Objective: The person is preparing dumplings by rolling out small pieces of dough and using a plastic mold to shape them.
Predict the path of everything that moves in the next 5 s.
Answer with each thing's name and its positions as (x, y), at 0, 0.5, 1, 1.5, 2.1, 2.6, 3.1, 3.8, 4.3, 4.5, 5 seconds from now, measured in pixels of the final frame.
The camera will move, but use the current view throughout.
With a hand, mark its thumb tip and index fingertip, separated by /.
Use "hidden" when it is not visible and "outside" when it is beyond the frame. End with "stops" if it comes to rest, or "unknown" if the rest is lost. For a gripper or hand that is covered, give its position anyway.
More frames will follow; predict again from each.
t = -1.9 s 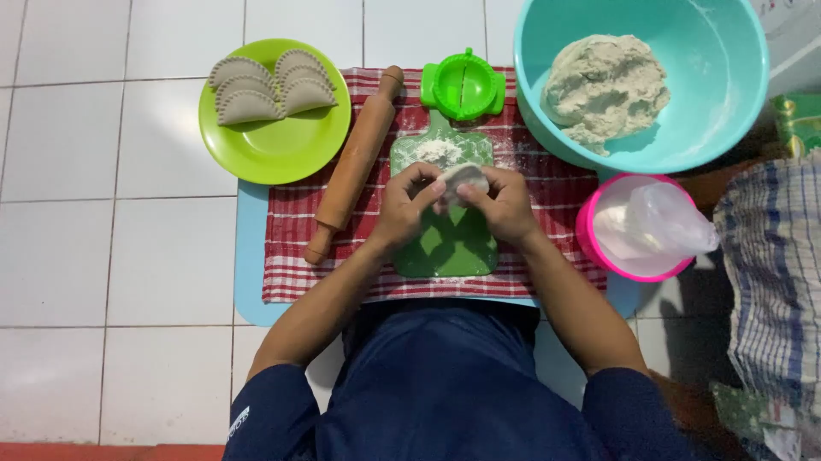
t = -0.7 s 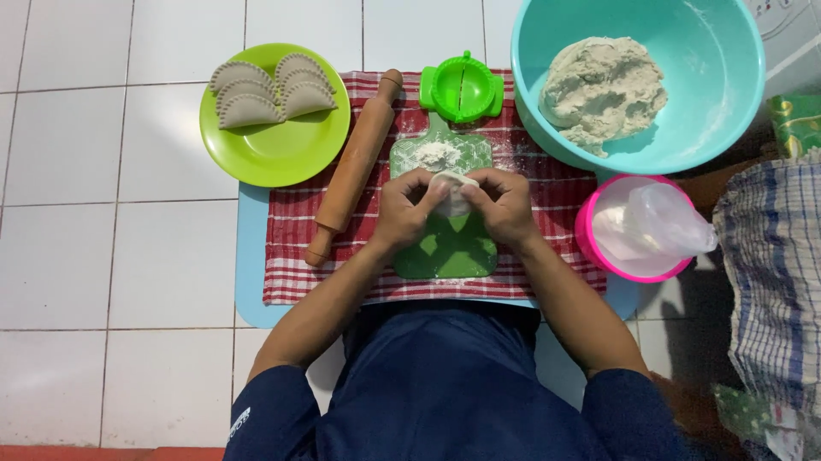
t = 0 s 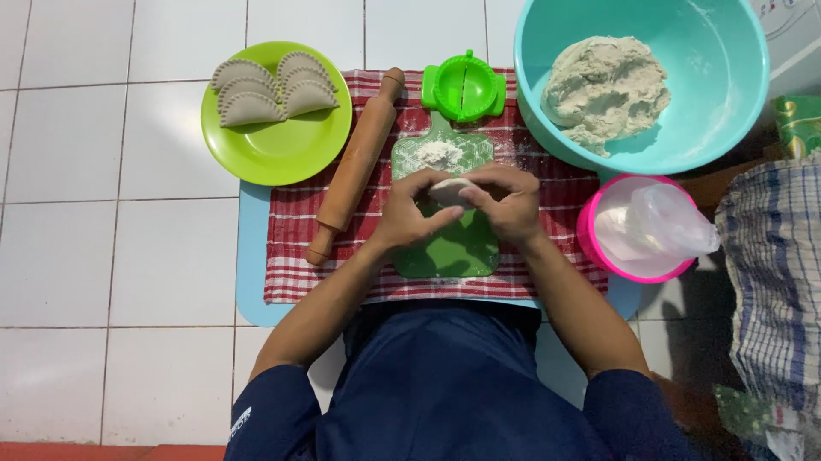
small piece of dough: (452, 191) (455, 198) (467, 185) (456, 197) (450, 202) (446, 200) (450, 200) (461, 190) (473, 193) (478, 196) (472, 184)
left hand: (464, 208)/(458, 176) (455, 189)/(446, 209) (422, 164)/(433, 166) (448, 186)/(446, 168) (452, 196)/(442, 195) (435, 150)/(421, 187) (449, 140)/(429, 181) (459, 172)/(455, 187) (477, 186)/(452, 218) (469, 182)/(456, 217) (466, 175)/(461, 186)
right hand: (461, 185)/(461, 174) (459, 182)/(459, 190) (482, 170)/(478, 184) (467, 184)/(468, 198) (447, 203)/(451, 210) (445, 206)/(444, 204) (453, 188)/(454, 205) (467, 197)/(467, 202) (472, 184)/(474, 211) (480, 186)/(481, 213) (470, 188)/(473, 183)

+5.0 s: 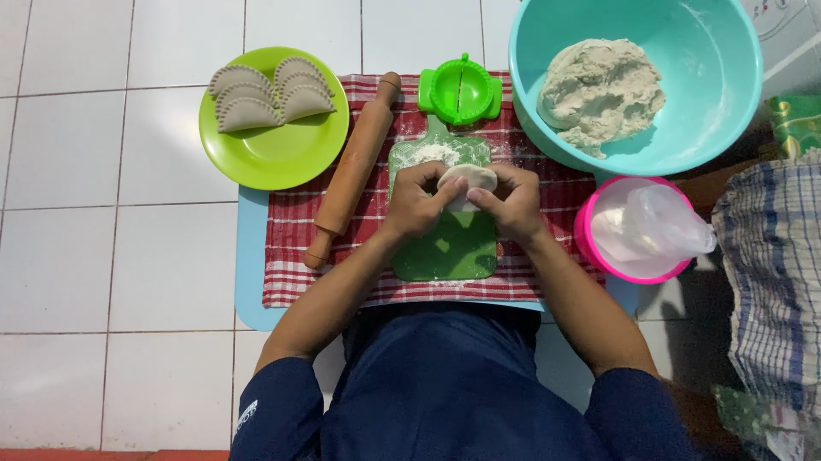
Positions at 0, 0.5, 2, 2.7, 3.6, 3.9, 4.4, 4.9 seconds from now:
left hand: (462, 175)/(457, 186) (466, 180)/(463, 187) (471, 185)/(461, 182) (465, 176)/(454, 176) (470, 184)/(464, 178) (462, 174)/(457, 177) (466, 175)/(457, 162) (466, 172)/(465, 168)
right hand: (467, 188)/(470, 184) (475, 179)/(473, 193) (474, 170)/(476, 179) (474, 172)/(476, 179) (477, 165)/(474, 170) (473, 173)/(471, 154) (475, 168)/(477, 155) (487, 165)/(468, 155)

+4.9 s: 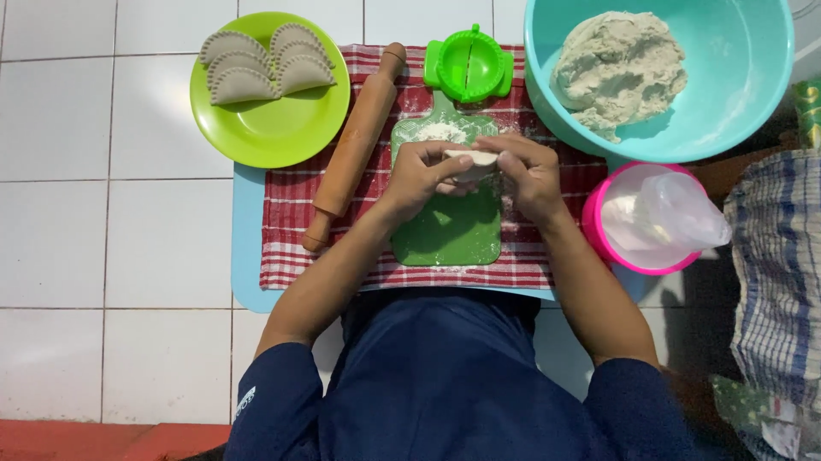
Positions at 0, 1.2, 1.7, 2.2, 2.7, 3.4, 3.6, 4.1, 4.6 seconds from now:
small piece of dough: (471, 161) (476, 152) (474, 148) (475, 136) (484, 146) (441, 163) (443, 161) (446, 188) (445, 181)
left hand: (474, 157)/(473, 152) (472, 158)/(469, 139) (468, 158)/(463, 139) (468, 174)/(468, 135) (469, 183)/(474, 146) (475, 163)/(468, 153) (470, 162)/(464, 145) (458, 145)/(472, 171) (441, 144)/(467, 138)
right hand: (498, 149)/(477, 138) (483, 157)/(494, 126) (476, 153)/(489, 127) (479, 161)/(492, 126) (475, 161)/(496, 125) (446, 193)/(477, 129) (453, 184)/(475, 131) (434, 186)/(448, 167) (443, 193)/(446, 160)

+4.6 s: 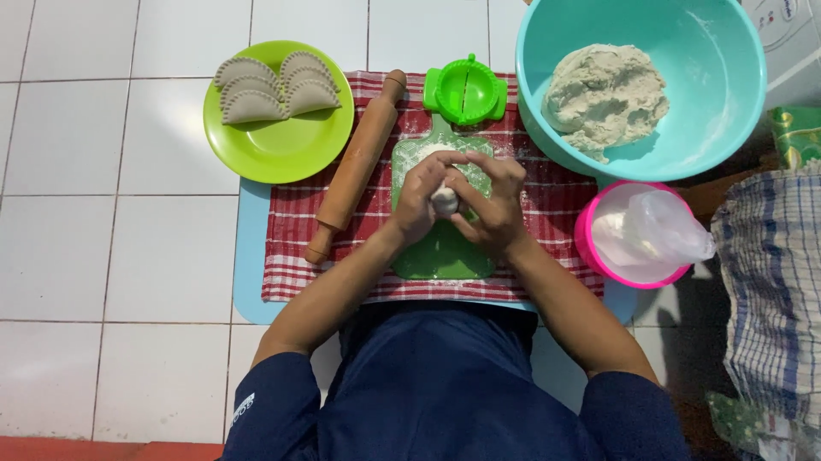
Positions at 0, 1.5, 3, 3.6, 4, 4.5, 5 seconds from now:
small piece of dough: (444, 197) (473, 192) (476, 197) (476, 187) (480, 189) (473, 202) (471, 181)
left hand: (441, 163)/(465, 158) (468, 179)/(473, 165) (479, 202)/(477, 166) (473, 181)/(474, 167) (475, 188)/(471, 170) (472, 192)/(483, 182) (466, 175)/(470, 161)
right hand: (442, 208)/(445, 178) (451, 188)/(464, 170) (460, 195)/(457, 177) (459, 180)/(472, 150) (462, 185)/(468, 170) (443, 204)/(448, 175) (453, 196)/(469, 159)

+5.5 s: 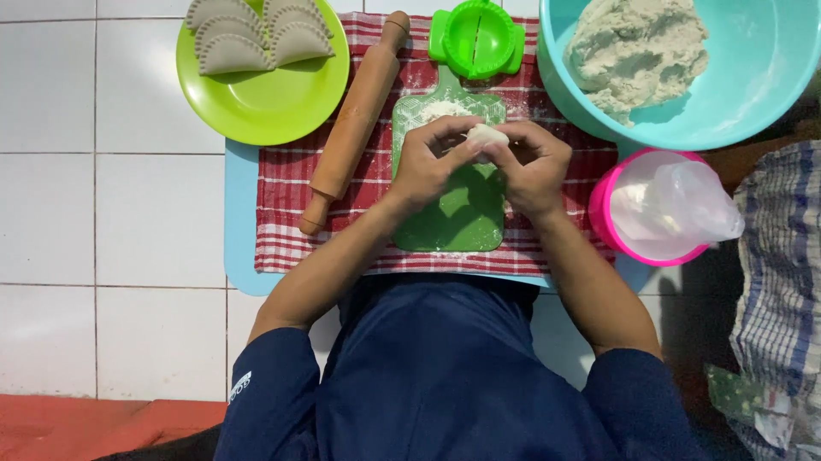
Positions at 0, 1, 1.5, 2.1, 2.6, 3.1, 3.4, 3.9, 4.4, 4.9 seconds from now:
small piece of dough: (486, 138) (478, 137) (483, 139) (481, 132) (485, 147) (480, 146) (478, 147) (481, 144) (492, 138) (486, 157)
left hand: (480, 140)/(480, 119) (474, 132)/(477, 121) (479, 139)/(479, 121) (478, 135)/(481, 109) (484, 143)/(486, 138) (473, 128)/(476, 132) (482, 145)/(476, 141) (489, 155)/(470, 157) (480, 138)/(483, 130) (486, 151)/(485, 139)
right hand: (486, 142)/(492, 126) (478, 150)/(489, 122) (486, 141)/(487, 134) (480, 137)/(484, 123) (492, 134)/(493, 122) (492, 129)/(487, 130) (489, 133)/(487, 128) (497, 133)/(491, 136) (482, 148)/(486, 142) (497, 149)/(490, 165)

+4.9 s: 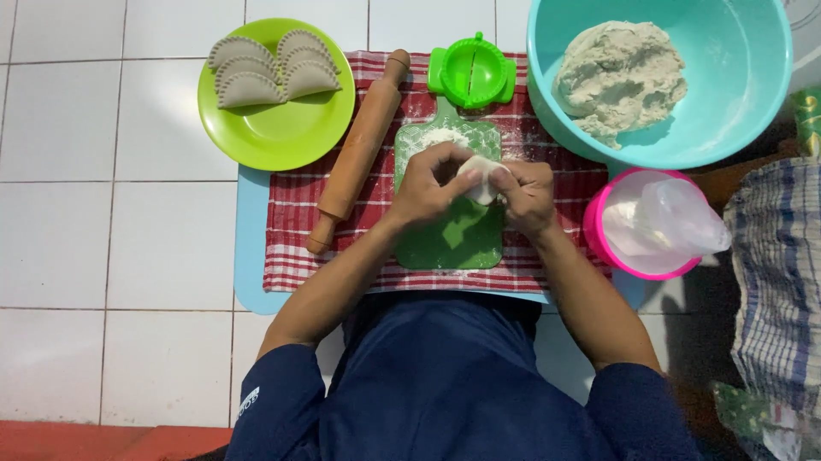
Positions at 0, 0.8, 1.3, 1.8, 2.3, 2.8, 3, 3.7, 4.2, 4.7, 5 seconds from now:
small piece of dough: (481, 177) (486, 152) (460, 163) (452, 151) (456, 160) (469, 164) (469, 162) (469, 173) (452, 182) (461, 179) (465, 177)
left hand: (481, 171)/(479, 160) (468, 154)/(470, 136) (465, 158)/(462, 156) (443, 138)/(440, 148) (457, 156)/(455, 148) (471, 167)/(464, 171) (470, 168)/(464, 167) (465, 155)/(465, 165) (442, 141)/(430, 176) (466, 165)/(456, 165) (469, 170)/(457, 180)
right hand: (491, 170)/(486, 185) (482, 159)/(488, 156) (470, 159)/(472, 172) (461, 146)/(462, 162) (455, 161)/(466, 177) (480, 150)/(479, 166) (481, 147)/(477, 164) (475, 161)/(474, 163) (459, 178)/(455, 179) (472, 166)/(470, 166) (481, 161)/(477, 161)

